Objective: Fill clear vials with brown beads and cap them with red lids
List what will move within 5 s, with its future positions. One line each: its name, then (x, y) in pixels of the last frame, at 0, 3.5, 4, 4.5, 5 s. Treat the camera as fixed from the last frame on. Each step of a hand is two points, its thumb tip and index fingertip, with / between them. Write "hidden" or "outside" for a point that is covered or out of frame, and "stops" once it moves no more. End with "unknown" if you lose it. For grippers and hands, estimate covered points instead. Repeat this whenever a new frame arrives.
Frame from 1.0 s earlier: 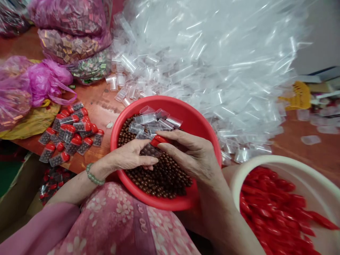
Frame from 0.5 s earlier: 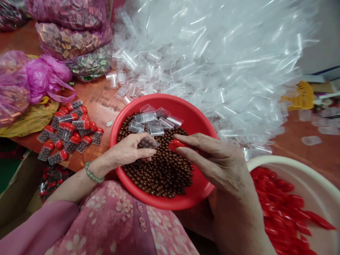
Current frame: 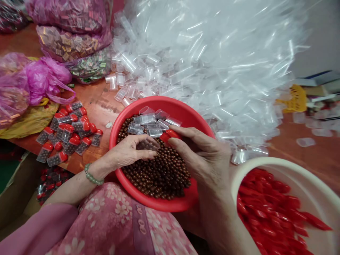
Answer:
bunch of red lids: hidden (299, 199) outside outside (194, 143)
left hand: (159, 155)/(160, 150) (265, 205)/(270, 192) unknown
right hand: (167, 142)/(165, 129) (273, 199)/(279, 186) (315, 211)/(322, 201) (317, 184)/(328, 162) (189, 135)/(194, 126)

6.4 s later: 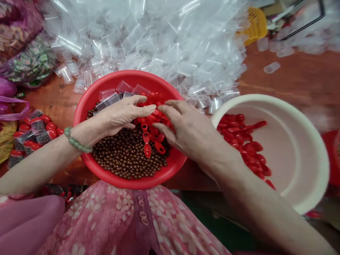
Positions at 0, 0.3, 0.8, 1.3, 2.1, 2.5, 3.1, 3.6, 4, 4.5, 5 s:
bunch of red lids: (153, 124) (136, 113) stops
clear vial of brown beads: hidden (111, 129) (114, 131) (116, 127) hidden hidden (115, 139) (106, 138) (101, 131) (96, 135) (104, 143)
red flip lid: hidden hidden hidden hidden hidden hidden hidden hidden hidden (140, 121) (165, 119)
left hand: (158, 113)/(157, 107) (119, 115)/(127, 113) (106, 130)/(114, 129) (123, 139)/(123, 125) (119, 138)/(124, 134) (114, 143)/(119, 143) (119, 145)/(124, 127) (114, 143)/(117, 137) (111, 135)/(112, 127) (110, 142)/(110, 131) (117, 147)/(118, 135)
right hand: (151, 126)/(150, 114) (147, 143)/(142, 137) (143, 126)/(139, 122) (121, 141)/(115, 120) (145, 139)/(141, 139) (132, 149)/(127, 146) (121, 148)/(112, 143) (139, 120)/(133, 117) (137, 129)/(141, 129) (137, 127)/(139, 119) (152, 117)/(151, 128)

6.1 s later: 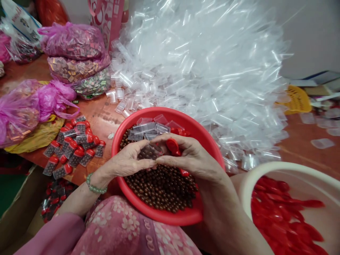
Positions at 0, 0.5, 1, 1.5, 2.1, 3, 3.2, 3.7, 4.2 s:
clear vial of brown beads: (150, 151) (148, 146) (148, 147) (139, 144) (146, 148) (142, 147) stops
red flip lid: (174, 147) (174, 139) (166, 143) (155, 143) (158, 140) (147, 142) (147, 142) (147, 142) (144, 142)
left hand: (161, 164)/(160, 153) (162, 156)/(160, 149) (167, 156)/(158, 149) (155, 150)/(152, 148) (160, 156)/(160, 152) (158, 151)/(149, 158) (157, 151)/(149, 158) (157, 155)/(149, 158) (154, 151)/(147, 160)
right hand: (156, 160)/(152, 146) (177, 133)/(172, 130) (176, 125)/(176, 128) (156, 149)/(153, 143) (159, 144)/(157, 133) (137, 161)/(139, 134) (138, 158)/(139, 135) (150, 145)/(145, 136) (136, 158)/(142, 133)

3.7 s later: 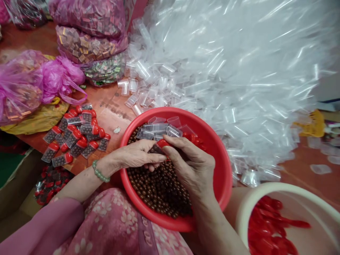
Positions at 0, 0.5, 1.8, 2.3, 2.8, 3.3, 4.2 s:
clear vial of brown beads: (157, 150) (157, 150) (56, 152) hidden hidden hidden hidden
red flip lid: (163, 144) (161, 144) (60, 144) hidden hidden hidden hidden
clear vial of brown beads: hidden hidden (143, 137) (159, 155) (157, 157) (154, 160) (153, 153)
left hand: (173, 160)/(161, 161) (177, 158)/(161, 164) (67, 150)/(65, 143) (114, 143)/(117, 133) (136, 153)/(143, 148) (144, 158)/(155, 144) (163, 162)/(167, 155)
right hand: (165, 147)/(162, 138) (146, 158)/(162, 134) (140, 141)/(141, 135) (153, 161)/(154, 153) (149, 169)/(142, 165) (153, 171)/(147, 156) (201, 154)/(195, 151)

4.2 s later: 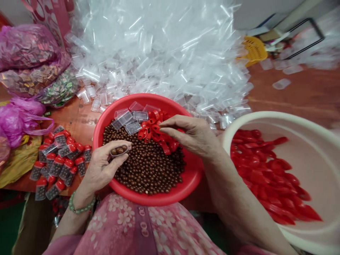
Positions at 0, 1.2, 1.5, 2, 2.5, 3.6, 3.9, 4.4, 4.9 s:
clear vial of brown beads: (120, 151) (125, 149) (124, 148) (119, 147) (122, 149) (125, 152) stops
red flip lid: hidden (146, 138) (143, 138) (138, 140) (142, 157) (136, 142) (146, 140) (140, 142) (136, 136)
left hand: (129, 154)/(132, 146) (141, 152)/(136, 148) (138, 151)/(133, 148) (133, 148)/(129, 146) (137, 154)/(131, 148) (139, 156)/(136, 153) (136, 154)/(134, 149) (135, 154)/(136, 151) (136, 161)/(137, 151)
right hand: (158, 131)/(155, 131) (143, 136)/(149, 122) (136, 135)/(146, 135) (142, 136)/(141, 134) (141, 162)/(130, 146) (133, 145)/(138, 141) (141, 143)/(145, 139) (139, 146)/(142, 142) (136, 137)/(142, 132)

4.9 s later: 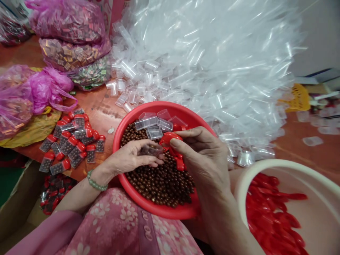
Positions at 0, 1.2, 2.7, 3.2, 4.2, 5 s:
clear vial of brown beads: (152, 150) (152, 149) (152, 150) (150, 144) (146, 161) (152, 156)
red flip lid: (171, 140) (157, 138) (157, 143) (154, 137) (150, 149) (156, 145)
left hand: (163, 164)/(164, 155) (162, 162)/(159, 157) (157, 159)/(156, 159) (163, 152)/(155, 153) (149, 131)/(164, 156) (152, 133)/(161, 154)
right hand: (171, 141)/(178, 138) (158, 138)/(159, 136) (157, 144)/(161, 144) (139, 161)/(150, 131) (136, 169)/(145, 142) (143, 161)/(152, 134)

